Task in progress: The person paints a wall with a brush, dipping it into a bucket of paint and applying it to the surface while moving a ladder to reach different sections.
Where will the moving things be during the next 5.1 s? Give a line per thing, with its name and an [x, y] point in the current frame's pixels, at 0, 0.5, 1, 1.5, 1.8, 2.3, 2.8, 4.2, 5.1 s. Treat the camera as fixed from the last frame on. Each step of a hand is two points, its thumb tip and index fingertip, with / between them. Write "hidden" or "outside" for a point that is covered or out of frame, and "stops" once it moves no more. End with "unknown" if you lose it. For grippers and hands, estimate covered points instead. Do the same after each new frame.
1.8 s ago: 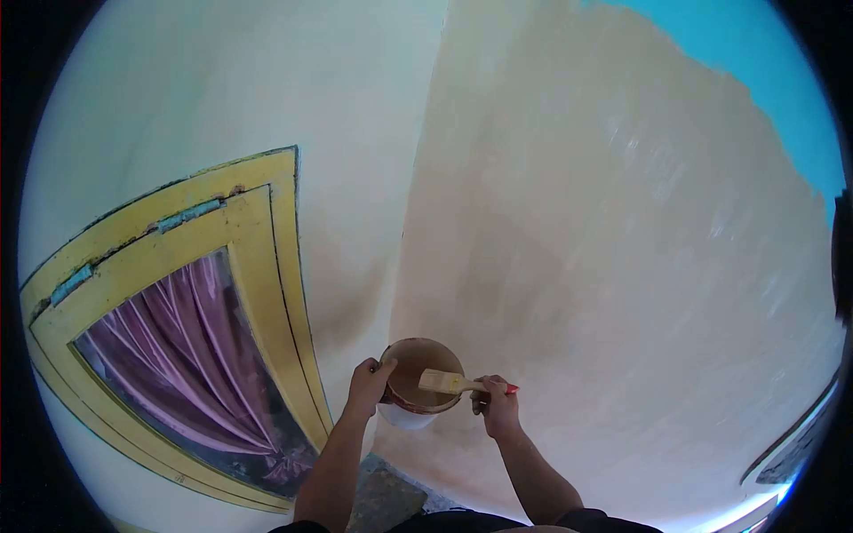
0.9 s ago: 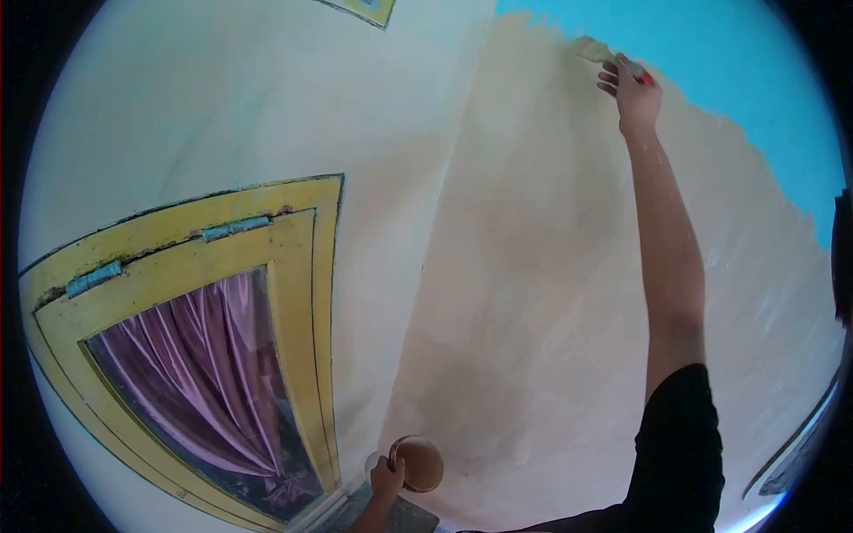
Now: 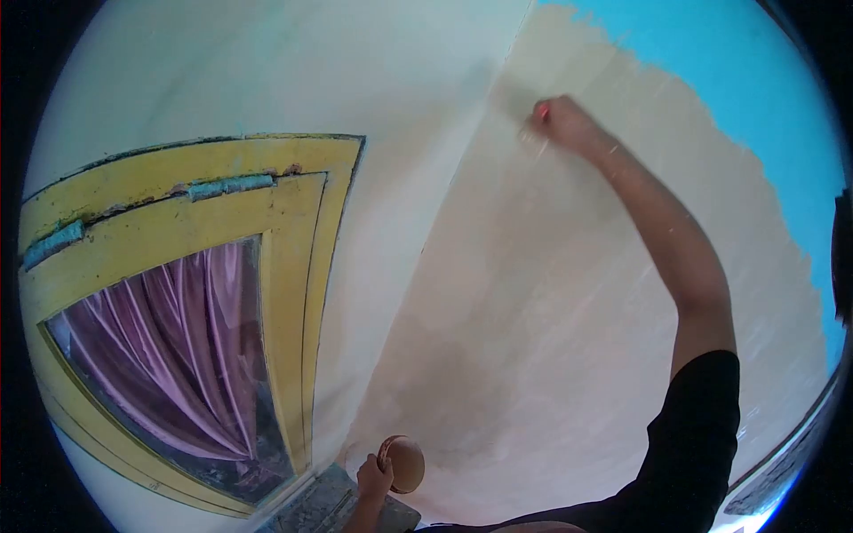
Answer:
paintbrush with red-tipped handle: [538, 123] [512, 164] [471, 251] [484, 267] [441, 325] [452, 281] [465, 229] [481, 190] [537, 15]
right hand: [534, 118]/[547, 123] [507, 179]/[506, 179] [467, 253]/[469, 251] [475, 282]/[472, 282] [436, 331]/[442, 330] [572, 101]/[577, 106] [462, 228]/[470, 230] [477, 180]/[491, 180] [529, 15]/[536, 16]

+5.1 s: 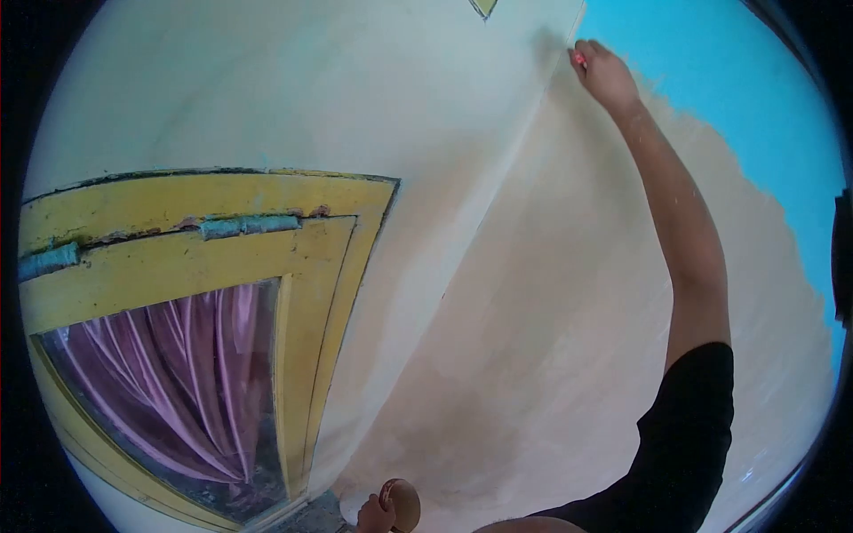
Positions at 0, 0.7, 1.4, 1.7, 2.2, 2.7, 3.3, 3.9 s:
white paint bucket: [392, 505] [391, 504] [390, 505] [396, 506] [395, 492] [428, 462] [436, 472] [423, 487]
paintbrush with red-tipped handle: [578, 57] [552, 91] [565, 47] [519, 183] [467, 464] [480, 483] [423, 483] [456, 487]
left hand: [392, 498]/[381, 501] [389, 497]/[379, 501] [391, 498]/[380, 502] [392, 500]/[378, 502] [379, 488]/[365, 496] [417, 475]/[398, 478] [425, 487]/[409, 488] [406, 489]/[390, 496]
right hand: [571, 57]/[578, 58] [548, 87]/[557, 94] [562, 53]/[570, 55] [520, 192]/[519, 186] [478, 458]/[473, 460] [490, 487]/[483, 482] [418, 483]/[418, 476] [463, 487]/[456, 484]

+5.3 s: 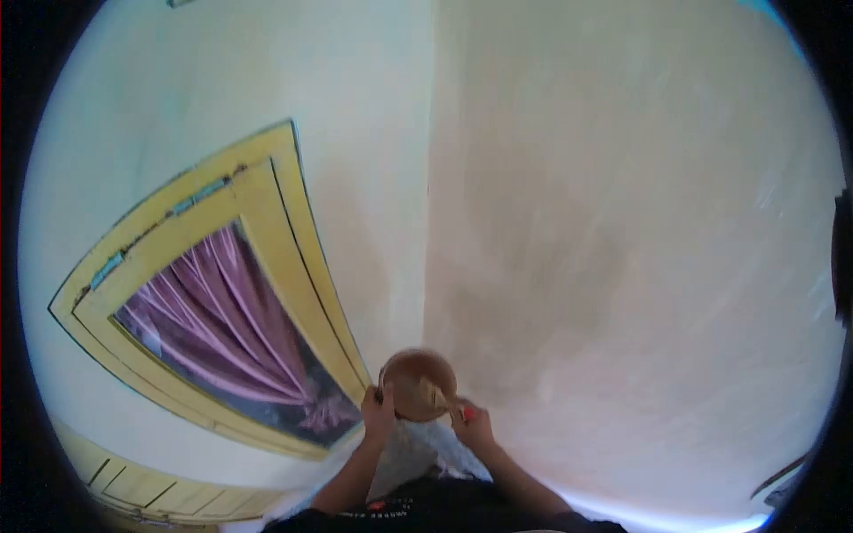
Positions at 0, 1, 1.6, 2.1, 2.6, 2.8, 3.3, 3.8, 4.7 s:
white paint bucket: [417, 384] [423, 393] [430, 389] [441, 387] [441, 392] [441, 392] [441, 393] [441, 400] [442, 392]
paintbrush with red-tipped handle: [444, 400] [458, 408] [466, 406] [479, 404] [478, 405] [479, 406] [478, 405] [476, 408] [482, 394]
left hand: [391, 385]/[384, 398] [399, 390]/[389, 402] [406, 385]/[396, 397] [418, 380]/[407, 393] [418, 386]/[407, 397] [418, 386]/[409, 397] [419, 387]/[409, 396] [418, 393]/[407, 405] [417, 383]/[410, 393]
right hand: [454, 406]/[454, 402] [482, 411]/[470, 410] [491, 406]/[479, 408] [508, 403]/[491, 406] [508, 404]/[491, 407] [509, 404]/[491, 407] [508, 405]/[490, 408] [498, 408]/[487, 412] [507, 397]/[494, 399]

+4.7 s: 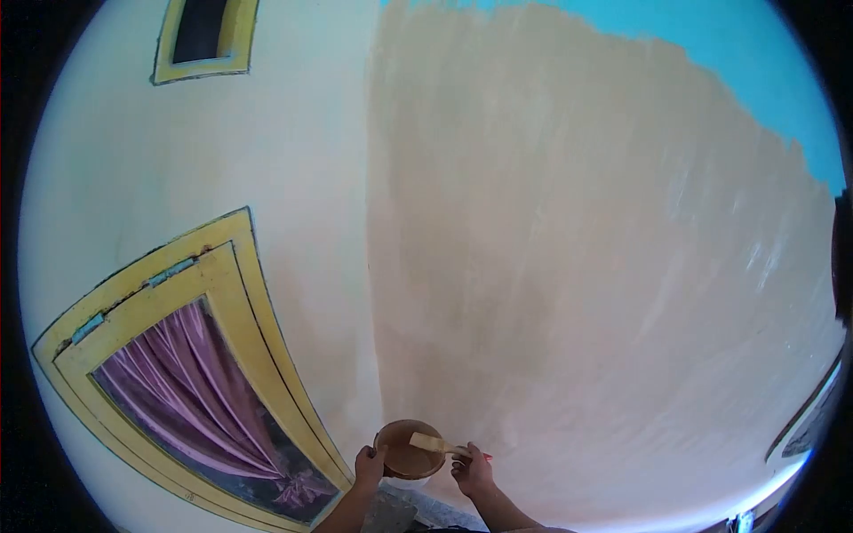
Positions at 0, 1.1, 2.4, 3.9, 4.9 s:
white paint bucket: [409, 452] [403, 451] [383, 399] [376, 455] [378, 458]
paintbrush with red-tipped handle: [446, 446] [441, 453] [433, 80] [360, 1] [389, 44]
left hand: [383, 446]/[379, 457] [382, 440]/[377, 450] [359, 385]/[358, 395] [367, 455]/[363, 462] [371, 456]/[367, 463]
right hand: [471, 446]/[459, 450] [465, 449]/[454, 453] [472, 98]/[447, 95] [359, 5]/[370, 3] [390, 49]/[393, 45]

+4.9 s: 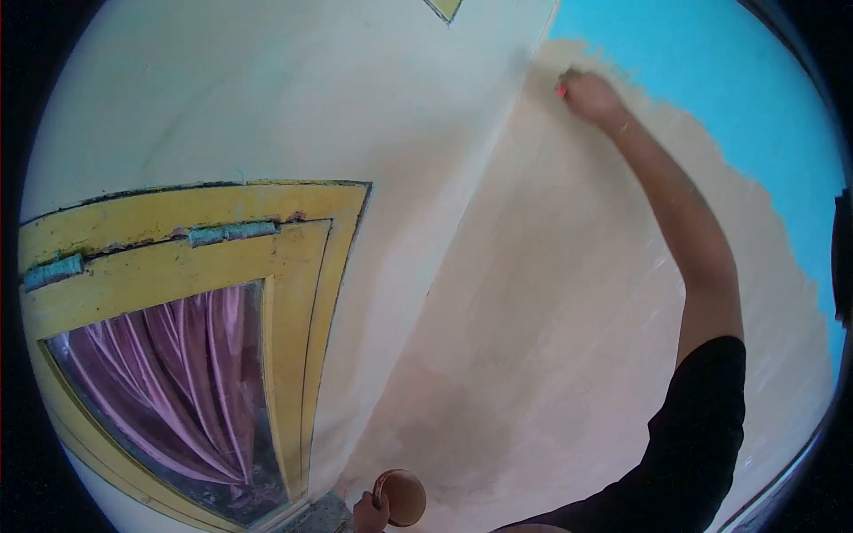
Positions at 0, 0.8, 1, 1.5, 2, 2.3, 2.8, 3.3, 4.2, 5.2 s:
paintbrush with red-tipped handle: [565, 84] [588, 89] [527, 202] [528, 83] [443, 264] [511, 133] [474, 269] [572, 102] [483, 228] [501, 163]
right hand: [566, 90]/[567, 87] [586, 99]/[586, 96] [525, 200]/[533, 200] [526, 90]/[535, 91] [440, 267]/[453, 270] [506, 140]/[516, 141] [473, 275]/[475, 274] [562, 108]/[574, 112] [481, 235]/[485, 229] [500, 174]/[505, 169]

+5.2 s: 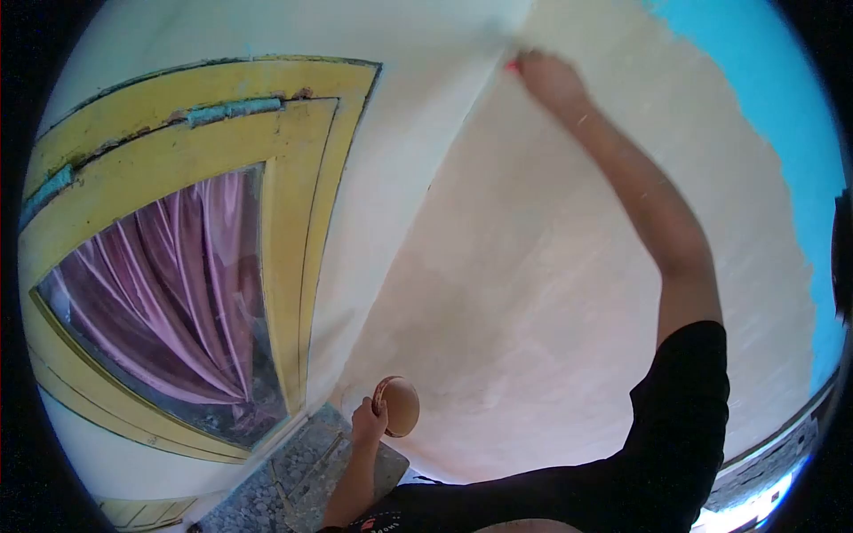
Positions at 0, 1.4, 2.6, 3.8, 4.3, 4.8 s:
paintbrush with red-tipped handle: [517, 61] [496, 223] [450, 164] [556, 3] [479, 162] [617, 12]
right hand: [515, 71]/[520, 68] [497, 225]/[497, 224] [445, 169]/[451, 165] [543, 9]/[551, 10] [481, 157]/[490, 159] [613, 21]/[616, 22]

